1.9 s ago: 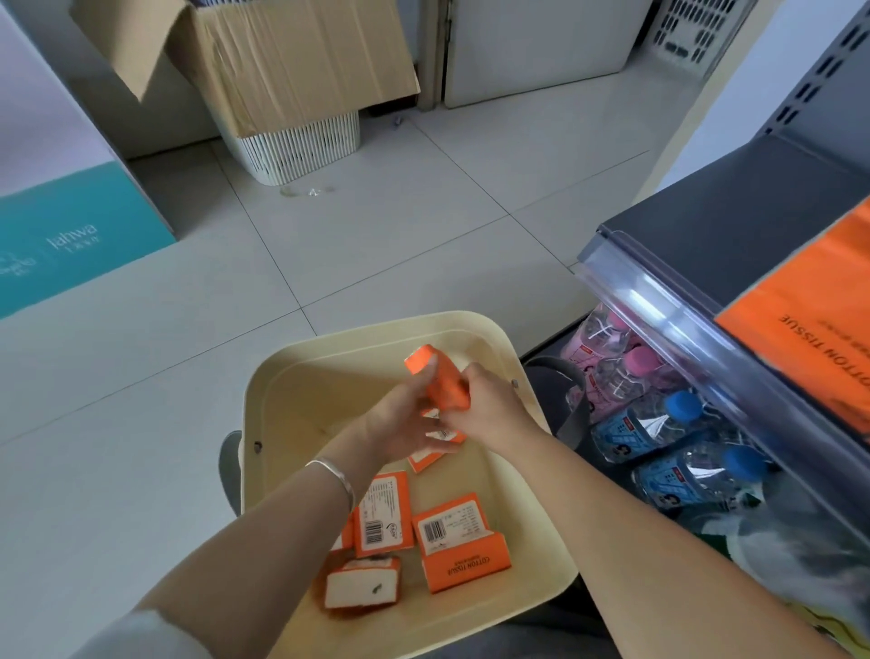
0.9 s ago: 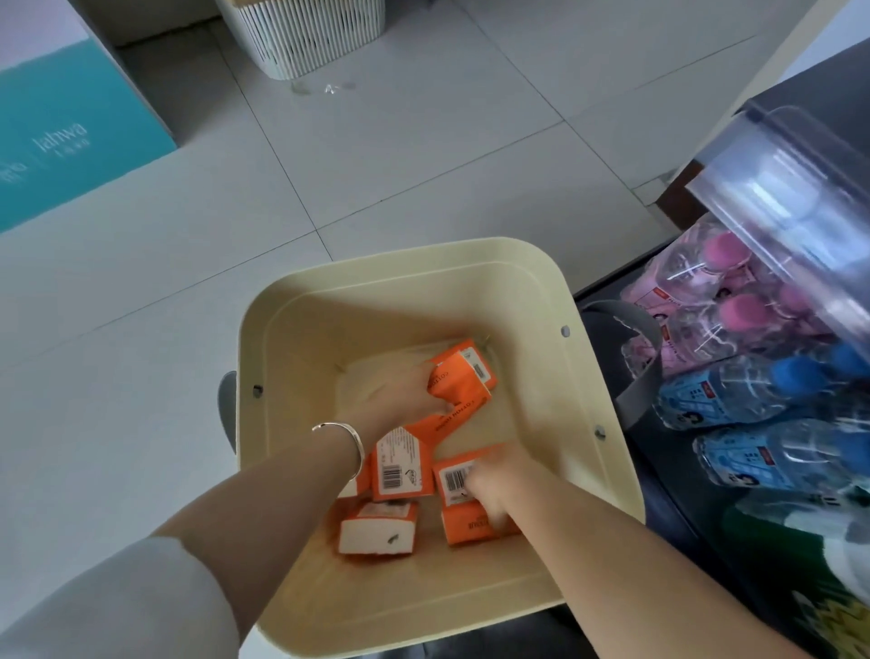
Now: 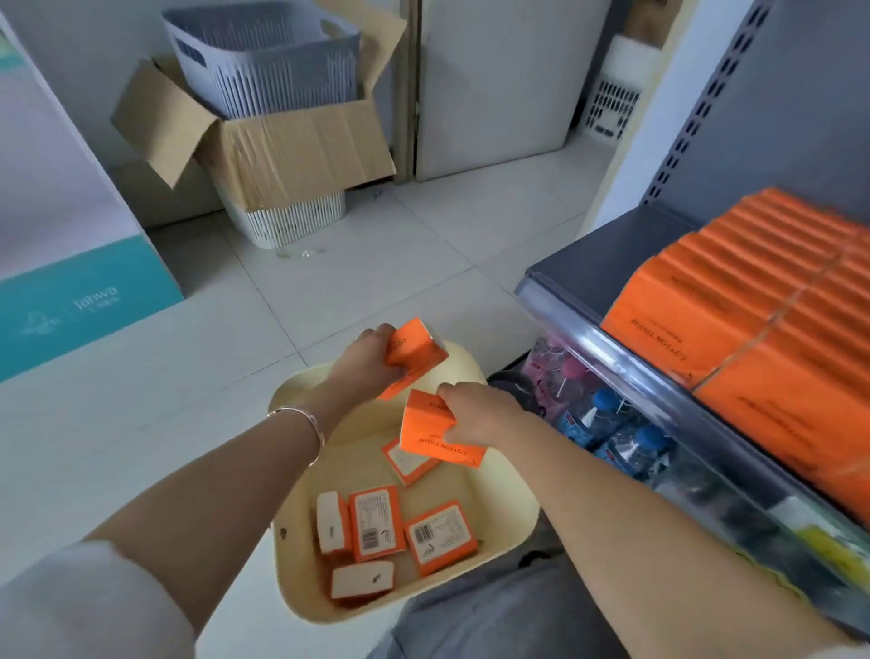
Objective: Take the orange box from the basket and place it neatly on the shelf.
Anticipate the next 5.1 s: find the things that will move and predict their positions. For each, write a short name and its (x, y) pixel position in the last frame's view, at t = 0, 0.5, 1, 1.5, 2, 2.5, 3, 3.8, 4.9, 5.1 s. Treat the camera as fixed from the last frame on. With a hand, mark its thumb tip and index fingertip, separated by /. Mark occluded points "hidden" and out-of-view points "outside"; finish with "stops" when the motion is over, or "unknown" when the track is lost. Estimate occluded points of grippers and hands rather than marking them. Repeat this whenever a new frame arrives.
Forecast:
orange tissue pack: (412, 355) (621, 281) outside outside outside outside outside outside outside outside
orange tissue pack: (440, 429) (709, 418) outside outside outside outside outside outside outside hidden
left hand: (401, 370)/(393, 346) (580, 311)/(573, 241) outside outside outside outside outside outside (659, 314)/(652, 270) (468, 346)/(466, 319)
right hand: (450, 429)/(447, 405) (669, 393)/(680, 315) outside outside outside outside outside outside outside (676, 402)/(674, 360)

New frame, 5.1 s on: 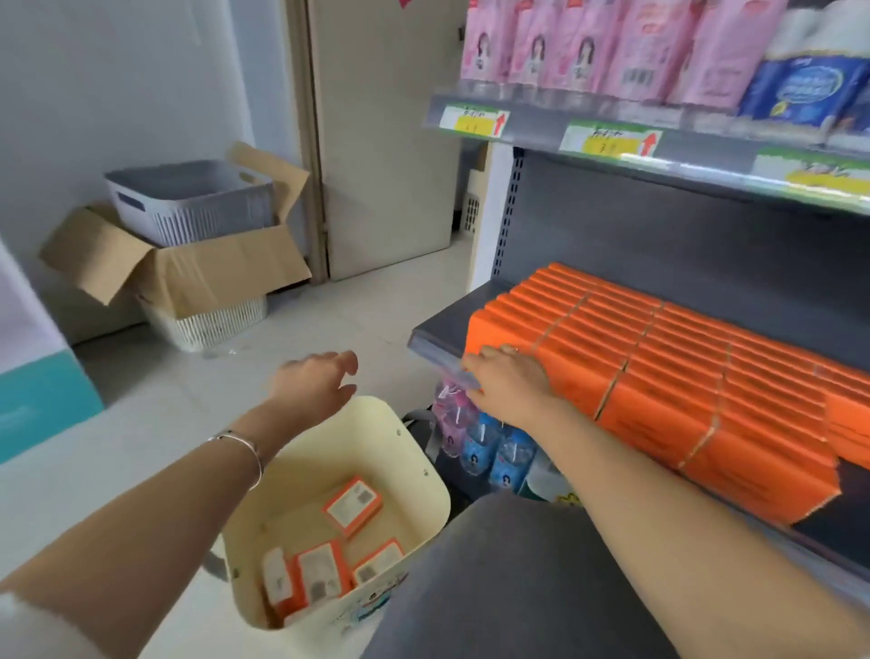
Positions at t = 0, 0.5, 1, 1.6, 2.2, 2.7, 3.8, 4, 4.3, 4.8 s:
orange tissue pack: (280, 579) (280, 579) (281, 582) (310, 496) (337, 427) (344, 432) (298, 468) (302, 474) (299, 480) (296, 482)
orange tissue pack: (322, 573) (322, 573) (322, 573) (322, 573) (322, 573) (322, 573) (322, 573) (322, 573) (316, 566) (282, 586)
left hand: (355, 377)/(353, 363) (294, 512)/(301, 496) (286, 612)/(292, 570) (317, 469)/(311, 489) (333, 433)/(339, 437) (327, 446)/(333, 421) (296, 477)/(286, 461) (298, 483)/(291, 464) (293, 486)/(290, 471) (292, 487)/(288, 474)
right hand: (469, 383)/(467, 364) (380, 445)/(374, 433) (381, 477)/(370, 477) (343, 505)/(336, 471) (345, 443)/(348, 437) (370, 412)/(365, 440) (350, 470)/(354, 462) (343, 516)/(345, 515) (324, 551)/(327, 552) (303, 580)/(305, 577)

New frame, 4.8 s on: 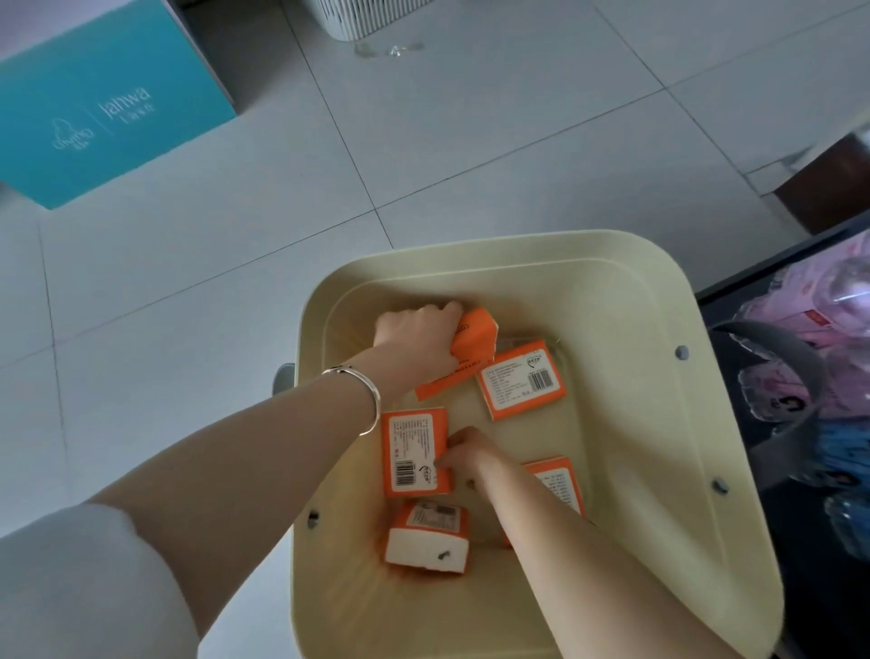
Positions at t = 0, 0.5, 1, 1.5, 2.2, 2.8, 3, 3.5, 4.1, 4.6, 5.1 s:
orange tissue pack: (458, 349) (455, 345) (462, 347) (486, 350) hidden hidden hidden hidden hidden hidden hidden
orange tissue pack: (415, 452) (417, 453) (496, 450) (562, 409) hidden hidden hidden hidden hidden hidden hidden
left hand: (451, 347)/(449, 316) (448, 344)/(447, 310) (453, 343)/(451, 309) (469, 336)/(475, 307) unknown
right hand: (441, 465)/(445, 449) (421, 451)/(438, 422) (513, 412)/(503, 403) (549, 387)/(569, 382) unknown

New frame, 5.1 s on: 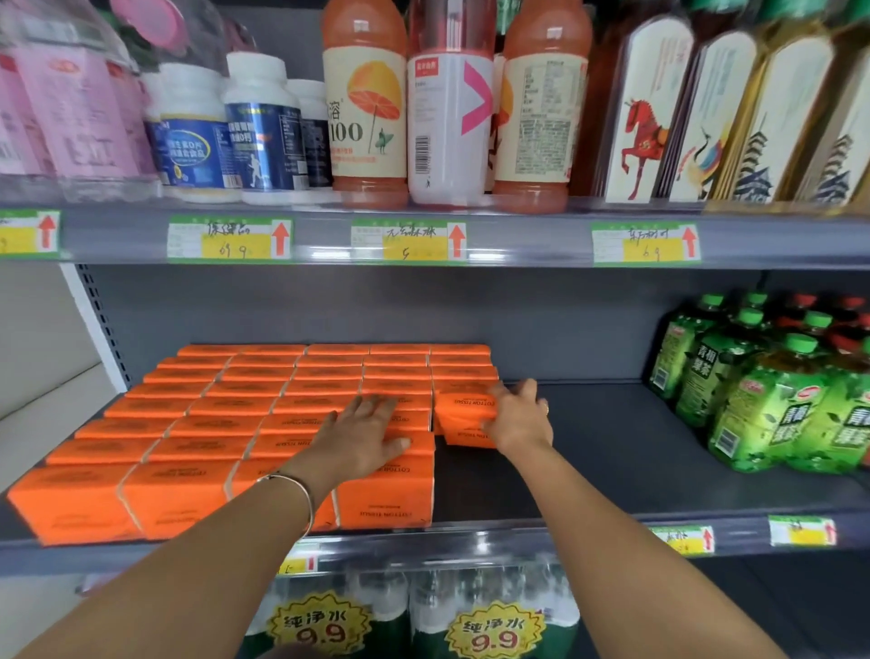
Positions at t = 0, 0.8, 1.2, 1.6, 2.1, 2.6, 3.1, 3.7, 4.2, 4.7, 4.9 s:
left hand: (410, 438)/(396, 391) (431, 423)/(416, 394) (372, 428)/(374, 403) (211, 429)/(213, 393) outside outside outside outside outside outside outside
right hand: (487, 420)/(489, 386) (488, 417)/(487, 387) (437, 401)/(433, 381) (275, 429)/(280, 396) outside outside outside outside outside outside outside

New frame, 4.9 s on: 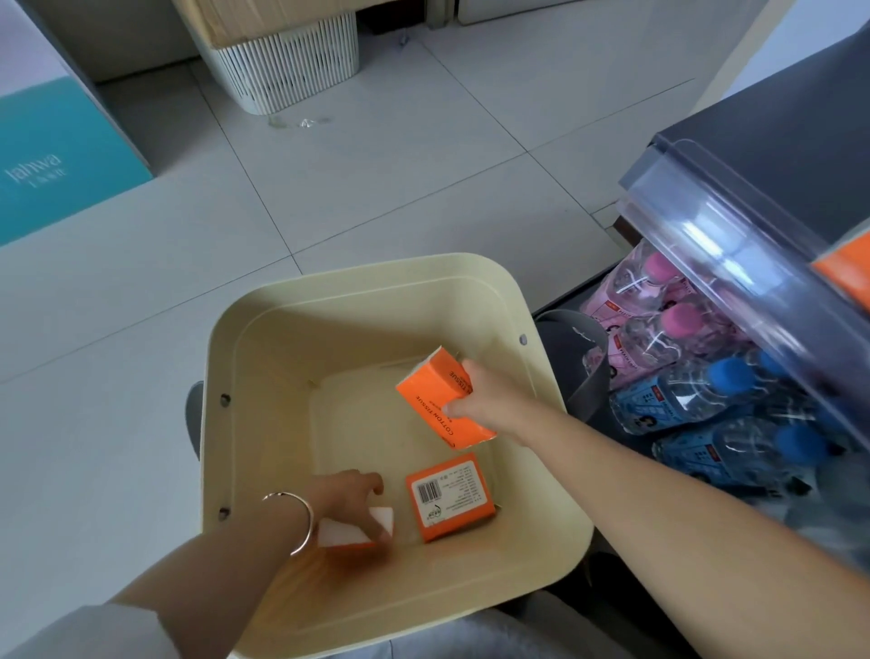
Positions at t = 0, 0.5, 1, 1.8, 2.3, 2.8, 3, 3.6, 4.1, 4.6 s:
orange tissue pack: (446, 398) (454, 398) (485, 381) hidden hidden hidden hidden hidden hidden hidden
orange tissue pack: (355, 527) (374, 496) (375, 418) hidden hidden hidden hidden hidden hidden hidden
left hand: (385, 535)/(379, 490) (371, 489)/(376, 446) (380, 414)/(386, 359) unknown
right hand: (440, 408)/(444, 376) (446, 407)/(453, 375) (480, 390)/(486, 355) unknown

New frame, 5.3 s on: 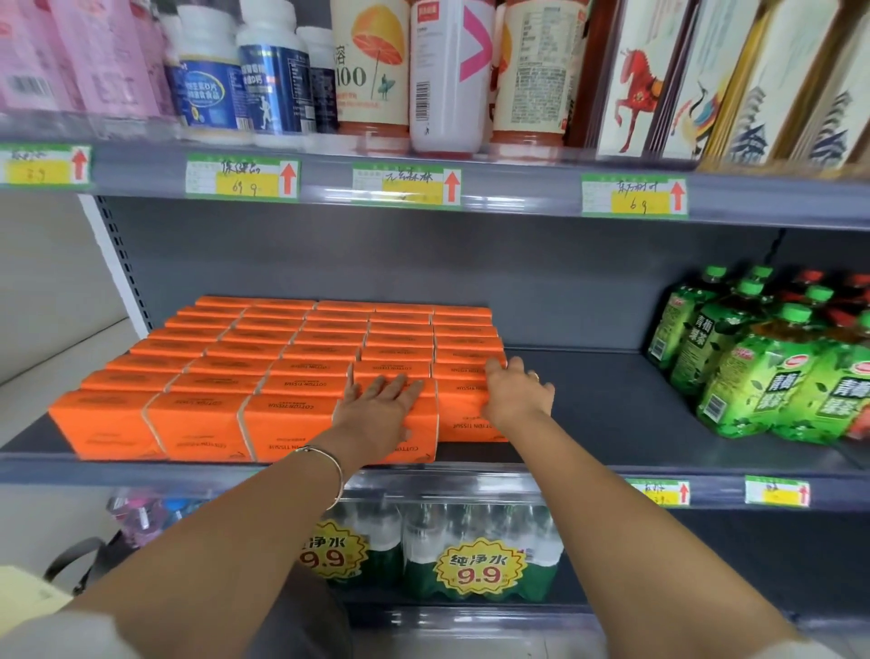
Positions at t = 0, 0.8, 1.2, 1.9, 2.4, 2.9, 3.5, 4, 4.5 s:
orange tissue pack: (472, 409) (453, 424) stops
orange tissue pack: outside outside outside outside outside outside outside (333, 405) (489, 424)
left hand: (408, 425)/(420, 370) (16, 440)/(35, 415) outside outside outside outside outside (234, 422)/(258, 382) (389, 439)/(405, 382)
right hand: (498, 410)/(493, 367) (164, 422)/(152, 390) outside (38, 641)/outside (14, 652)/outside outside (30, 491)/(19, 445) (338, 407)/(335, 348) (500, 437)/(483, 396)

